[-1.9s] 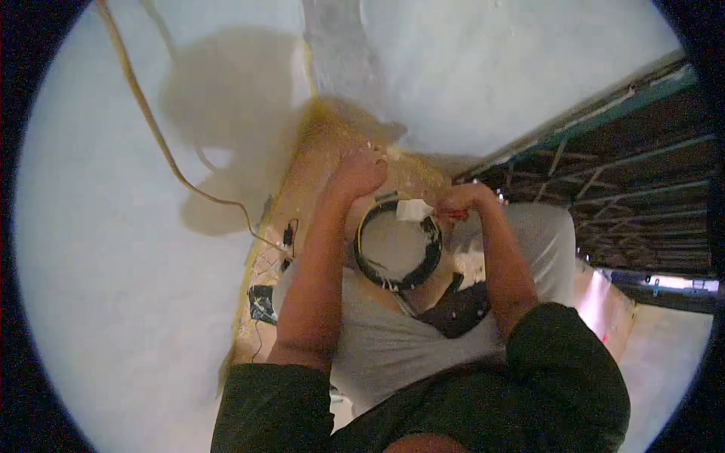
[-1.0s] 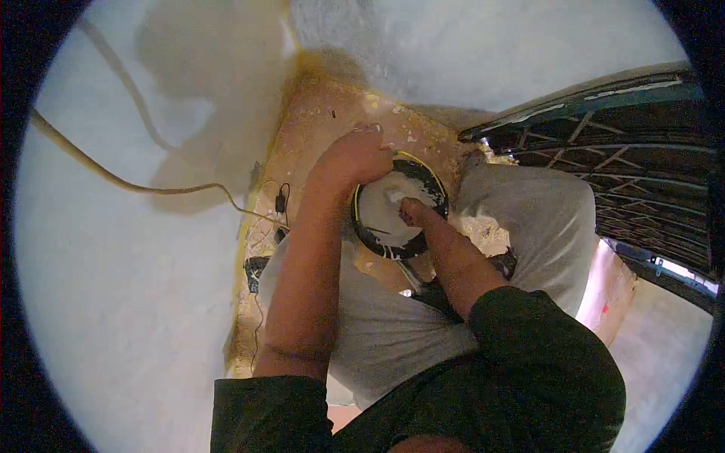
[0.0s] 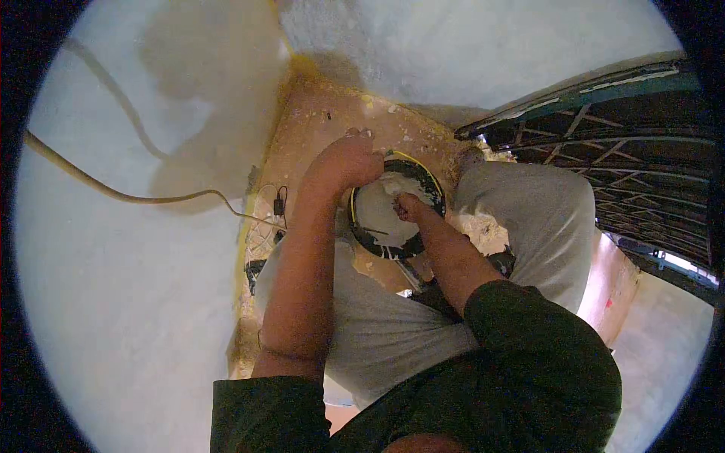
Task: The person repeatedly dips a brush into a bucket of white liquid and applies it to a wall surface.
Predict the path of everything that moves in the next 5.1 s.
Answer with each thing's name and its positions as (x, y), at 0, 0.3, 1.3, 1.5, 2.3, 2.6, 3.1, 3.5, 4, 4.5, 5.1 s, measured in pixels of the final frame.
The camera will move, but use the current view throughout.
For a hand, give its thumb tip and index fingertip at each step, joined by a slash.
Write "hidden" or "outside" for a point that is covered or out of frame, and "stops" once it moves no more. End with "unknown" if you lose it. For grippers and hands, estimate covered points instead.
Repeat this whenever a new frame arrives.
paintbrush with orange-tipped handle: (397, 195) (395, 196) (383, 188) (378, 204) (407, 93) (391, 56) (394, 45) (358, 32) (361, 1) outside (350, 35)
left hand: (378, 155)/(366, 139) (375, 158)/(366, 139) (379, 150)/(366, 138) (372, 149)/(360, 139) (374, 152)/(366, 132) (411, 118)/(402, 97) (414, 99)/(418, 87) (388, 75)/(376, 65) (384, 47)/(373, 32) (368, 19)/(361, 25) (347, 48)/(347, 59)
right hand: (395, 197)/(395, 202) (392, 199)/(393, 203) (378, 196)/(379, 197) (377, 218)/(377, 218) (421, 128)/(408, 122) (392, 95)/(376, 96) (409, 75)/(408, 85) (442, 59)/(445, 62) (452, 57)/(454, 60) (456, 58)/(455, 63) (455, 74)/(450, 73)

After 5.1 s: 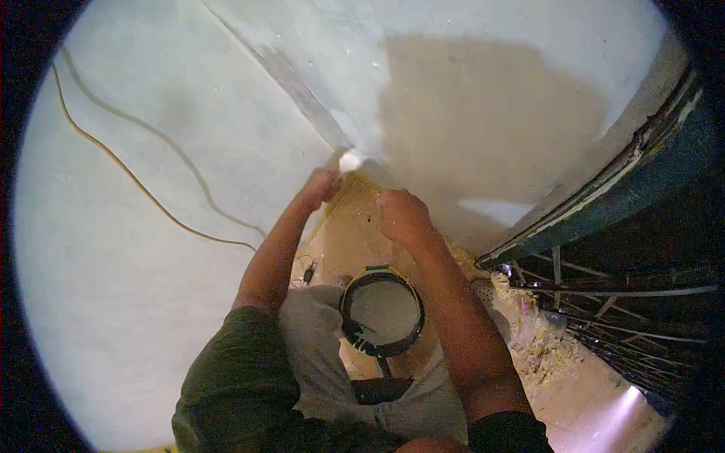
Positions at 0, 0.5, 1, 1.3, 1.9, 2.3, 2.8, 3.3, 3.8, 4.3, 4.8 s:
paintbrush with orange-tipped handle: (344, 166) (348, 147) (368, 177) (333, 144) (356, 174) (305, 108) (362, 186) (328, 138) (385, 197) (324, 141) (381, 204)
left hand: (340, 177)/(338, 186) (341, 158)/(343, 173) (365, 182)/(358, 195) (326, 157)/(328, 170) (355, 182)/(346, 195) (301, 129)/(304, 145) (356, 188)/(350, 198) (327, 155)/(327, 168) (378, 216)/(371, 219) (329, 162)/(327, 174) (377, 210)/(371, 217)
right hand: (388, 215)/(391, 213) (387, 216)/(395, 216) (389, 215)/(400, 217) (387, 219)/(397, 221) (388, 226)/(400, 223) (395, 233)/(405, 230) (393, 234)/(404, 228) (395, 235)/(405, 230) (392, 235)/(402, 228) (415, 244)/(427, 235) (422, 243)/(431, 235)

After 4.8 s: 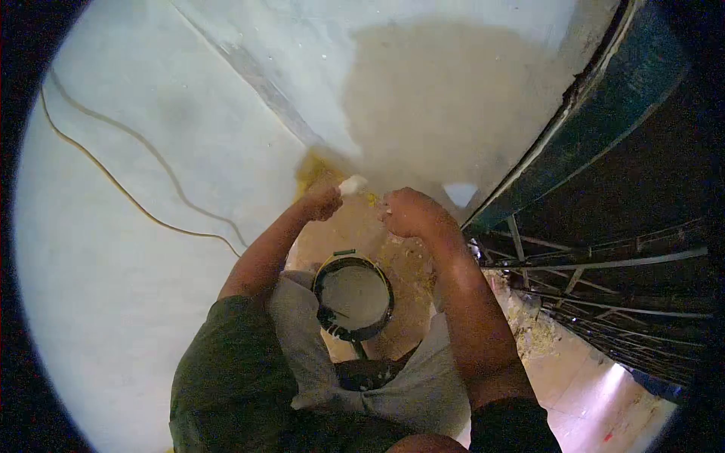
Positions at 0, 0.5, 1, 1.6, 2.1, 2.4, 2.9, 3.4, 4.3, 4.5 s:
paintbrush with orange-tipped handle: (346, 188) (316, 177) (313, 212) (319, 178) (342, 187) (306, 155) (360, 186) (302, 141) (334, 161) (342, 151)
left hand: (342, 194)/(337, 200) (316, 192)/(323, 201) (316, 233)/(319, 243) (254, 213)/(260, 212) (256, 209)/(262, 206) (262, 211)/(266, 206) (270, 210)/(275, 206) (276, 212)/(280, 205) stops
right hand: (383, 220)/(392, 213) (339, 212)/(348, 219) (301, 225)/(298, 235) (313, 190)/(316, 192) (330, 186)/(337, 193) (302, 155)/(303, 165) (351, 187)/(358, 193) (301, 141)/(301, 160) (330, 166)/(328, 186) (334, 161)/(339, 173)

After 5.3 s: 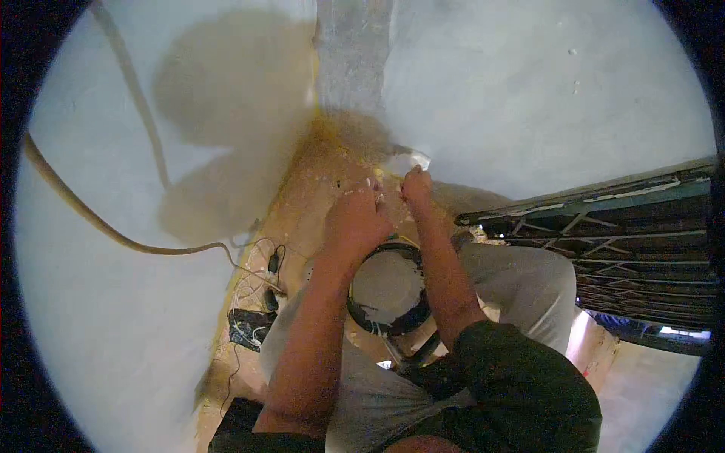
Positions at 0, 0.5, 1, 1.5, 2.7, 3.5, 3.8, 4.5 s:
paintbrush with orange-tipped handle: (418, 166) (546, 109) (447, 145) (421, 276) (386, 273) (374, 281) (385, 261) (381, 268)
left hand: (379, 204)/(370, 189) (408, 199)/(412, 174) (384, 201)/(379, 188) (378, 243)/(359, 251) (379, 249)/(364, 246) (380, 249)/(365, 242) stops
right hand: (409, 166)/(403, 177) (527, 114)/(501, 125) (450, 150)/(446, 175) (430, 279)/(437, 282) (385, 275)/(384, 280) (370, 290)/(372, 291) (371, 280)/(373, 281) (371, 281)/(375, 283)

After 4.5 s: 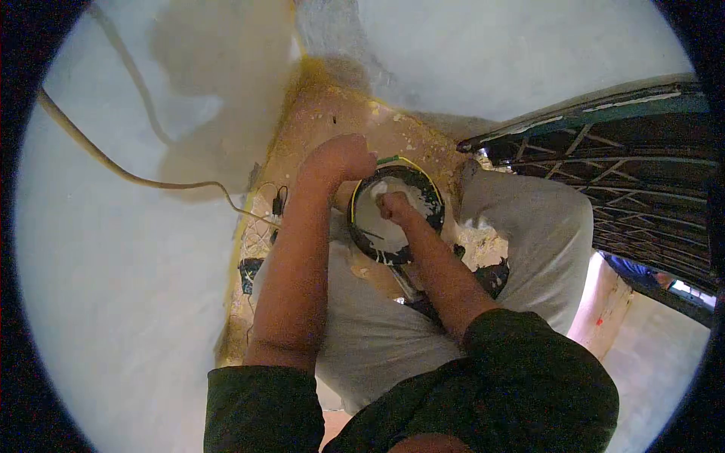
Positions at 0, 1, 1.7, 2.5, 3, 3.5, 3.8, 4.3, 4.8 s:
paintbrush with orange-tipped handle: (383, 196) (414, 115) (420, 128) (462, 115) (434, 129) (450, 124) (489, 93) (434, 96) (403, 120)
left hand: (370, 160)/(356, 156) (374, 155)/(357, 158) (383, 154)/(367, 159) (380, 169)/(370, 167) (401, 147)/(395, 140) (402, 152)/(398, 143) (398, 161)/(394, 150) (401, 160)/(395, 146) (393, 161)/(383, 151)
right hand: (373, 209)/(378, 211) (411, 130)/(412, 132) (412, 132)/(407, 137) (452, 121)/(446, 127) (426, 127)/(429, 134) (444, 126)/(445, 134) (485, 95)/(475, 110) (422, 102)/(422, 103) (396, 125)/(393, 130)

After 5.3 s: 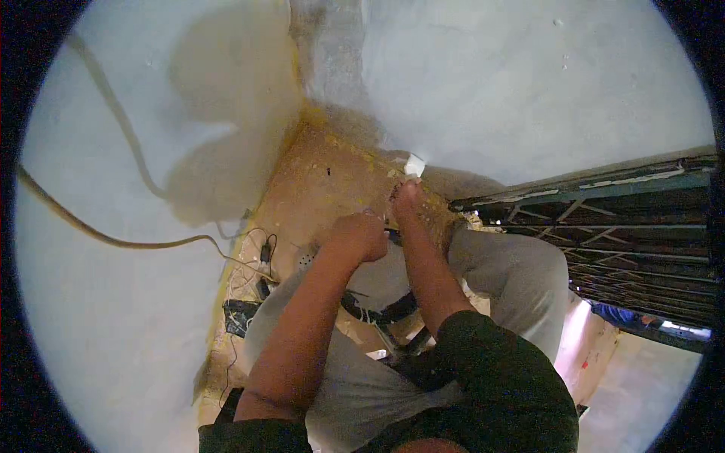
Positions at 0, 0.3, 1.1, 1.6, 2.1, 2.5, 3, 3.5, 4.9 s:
paintbrush with orange-tipped handle: (411, 176) (434, 168) (421, 186) (483, 164) (448, 194) (486, 188) (409, 165) (398, 171) (422, 181)
left hand: (381, 238)/(373, 226) (383, 240)/(373, 229) (381, 237)/(373, 226) (381, 242)/(372, 229) (387, 240)/(382, 227) (395, 241)/(387, 228) (389, 241)/(378, 228) (380, 239)/(370, 226) (382, 233)/(371, 221)
right hand: (420, 184)/(410, 187) (432, 176)/(425, 180) (410, 182)/(416, 190) (478, 172)/(457, 182) (451, 198)/(441, 205) (480, 191)/(468, 197) (402, 166)/(395, 173) (400, 163)/(395, 171) (412, 184)/(419, 190)

